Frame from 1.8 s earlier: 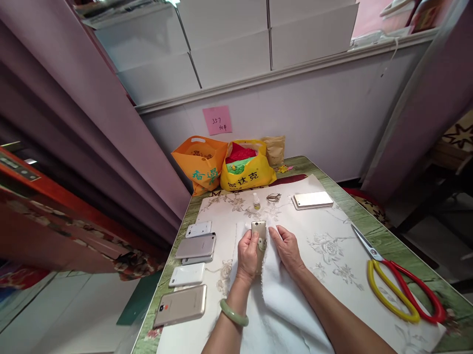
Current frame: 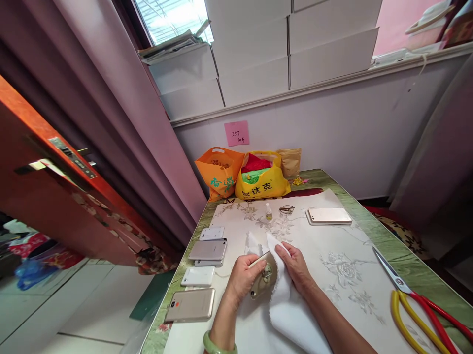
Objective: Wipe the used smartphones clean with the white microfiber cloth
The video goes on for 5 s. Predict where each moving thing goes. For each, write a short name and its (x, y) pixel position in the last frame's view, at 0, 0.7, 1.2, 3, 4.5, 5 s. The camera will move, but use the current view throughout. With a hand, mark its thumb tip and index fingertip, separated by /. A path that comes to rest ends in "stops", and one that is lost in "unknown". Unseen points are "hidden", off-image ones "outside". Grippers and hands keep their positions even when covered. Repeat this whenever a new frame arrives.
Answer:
gold smartphone with ring holder: (263, 276) (275, 257) (276, 257) (261, 255) hidden hidden
white microfiber cloth: (285, 305) (288, 299) (289, 310) (292, 315) (289, 322) (292, 320)
left hand: (268, 261)/(265, 271) (278, 253)/(278, 261) (277, 253)/(278, 262) (254, 247)/(260, 251) unknown
right hand: (276, 247)/(273, 252) (290, 236)/(284, 239) (292, 238)/(282, 242) (280, 245)/(276, 244) (275, 251)/(270, 247) (284, 244)/(280, 245)

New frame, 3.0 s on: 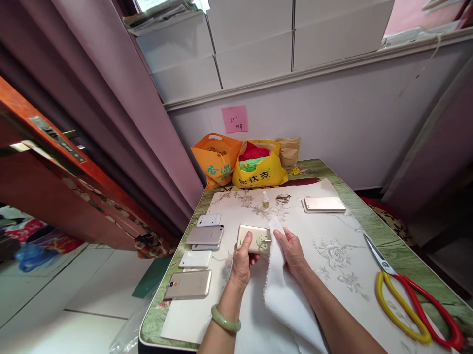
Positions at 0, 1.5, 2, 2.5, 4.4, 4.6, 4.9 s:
gold smartphone with ring holder: (255, 240) hidden hidden (248, 231) (259, 244) (258, 251) (260, 252)
right hand: (274, 231)/(270, 230) (269, 236)/(264, 233) (278, 230)/(274, 231) (262, 243)/(259, 241) (302, 220)/(285, 218) (271, 233)/(269, 228) (276, 230)/(276, 240)

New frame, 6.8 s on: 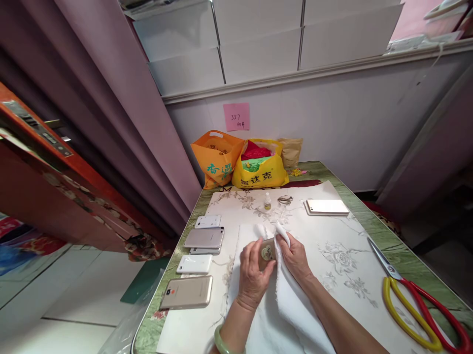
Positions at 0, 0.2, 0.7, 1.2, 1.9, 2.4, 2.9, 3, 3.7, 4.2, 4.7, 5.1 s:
gold smartphone with ring holder: (266, 254) (269, 246) (272, 250) (264, 249) (259, 237) (258, 235) (259, 234) (260, 236) (273, 263) (275, 263) (276, 261) (271, 250)
white microfiber cloth: (282, 300) (287, 298) (284, 286) (279, 284) (280, 293) (284, 291) (295, 298) (295, 294) (291, 306) (294, 295) (294, 294) (290, 292)
left hand: (270, 259)/(262, 239) (263, 254)/(248, 237) (259, 239)/(263, 250) (249, 241)/(257, 243) (257, 243)/(256, 236) (258, 243)/(258, 237) (259, 244)/(256, 236) (260, 247)/(256, 238) (268, 261)/(272, 254) (269, 252)/(271, 259) (273, 250)/(273, 255) (266, 242)/(268, 249)
right hand: (279, 236)/(277, 241) (288, 229)/(284, 236) (288, 229)/(288, 236) (285, 223)/(284, 230) (295, 235)/(302, 223) (318, 285)/(322, 294) (330, 235)/(338, 226) (326, 239)/(335, 230) (287, 244)/(288, 232) (285, 236)/(282, 242) (292, 231)/(282, 235) (284, 234)/(277, 232)

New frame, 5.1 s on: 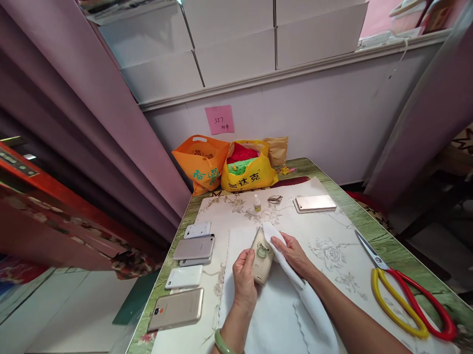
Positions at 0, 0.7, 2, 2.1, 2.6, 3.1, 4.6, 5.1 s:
gold smartphone with ring holder: (261, 256) (256, 259) (264, 250) (261, 248) (270, 258) (247, 247) (268, 256) (247, 242)
left hand: (255, 249)/(258, 255) (255, 248)/(254, 255) (255, 246)/(260, 251) (254, 246)/(259, 248) (265, 242)/(269, 254) (237, 242)/(244, 242) (263, 244)/(264, 257) (242, 240)/(246, 239)
right hand: (273, 238)/(267, 236) (279, 233)/(275, 243) (287, 224)/(278, 228) (281, 225)/(274, 229) (273, 231)/(272, 236) (261, 253)/(270, 261) (275, 233)/(271, 241) (262, 249)/(263, 251)

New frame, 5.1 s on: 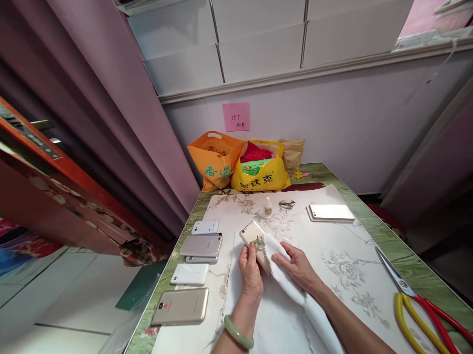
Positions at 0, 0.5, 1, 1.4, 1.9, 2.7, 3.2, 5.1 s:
gold smartphone with ring holder: (258, 246) (273, 251) (265, 244) (284, 253) (285, 256) (277, 254) (280, 258) (278, 259)
white microfiber cloth: (287, 307) (294, 305) (289, 300) (293, 301) (299, 307) (298, 306) (299, 306) (295, 302)
left hand: (253, 243)/(256, 243) (256, 247)/(273, 262) (255, 243)/(267, 247) (288, 264)/(289, 268) (289, 247)/(289, 253) (274, 243)/(280, 247) (277, 245)/(281, 254) (277, 248)/(280, 260)
right hand: (274, 256)/(274, 257) (293, 240)/(286, 241) (287, 243)/(281, 239) (299, 233)/(294, 236) (294, 235)/(290, 237) (287, 244)/(283, 247) (289, 241)/(285, 245) (290, 243)/(293, 251)

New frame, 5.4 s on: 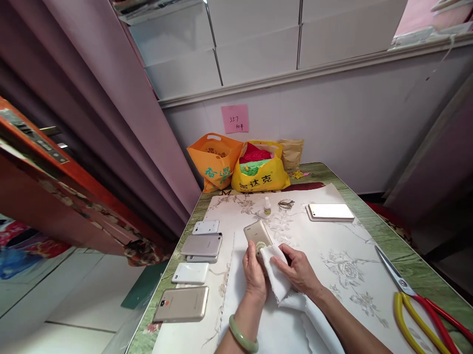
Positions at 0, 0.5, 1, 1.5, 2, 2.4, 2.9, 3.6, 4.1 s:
gold smartphone with ring holder: (261, 244) (279, 258) (255, 244) (266, 243) (274, 252) (269, 248) (281, 251) (270, 245) (276, 250)
left hand: (252, 243)/(262, 246) (280, 250)/(283, 259) (248, 245)/(257, 243) (271, 250)/(273, 249) (254, 240)/(263, 244) (266, 242)/(267, 245) (275, 252)/(281, 250) (265, 243)/(272, 244) (275, 247)/(278, 257)
right hand: (274, 256)/(283, 264) (294, 241)/(288, 246) (274, 257)/(284, 264) (289, 240)/(286, 246) (294, 238)/(295, 246) (292, 236)/(292, 243) (300, 232)/(295, 237) (281, 246)/(281, 250) (289, 241)/(283, 246)

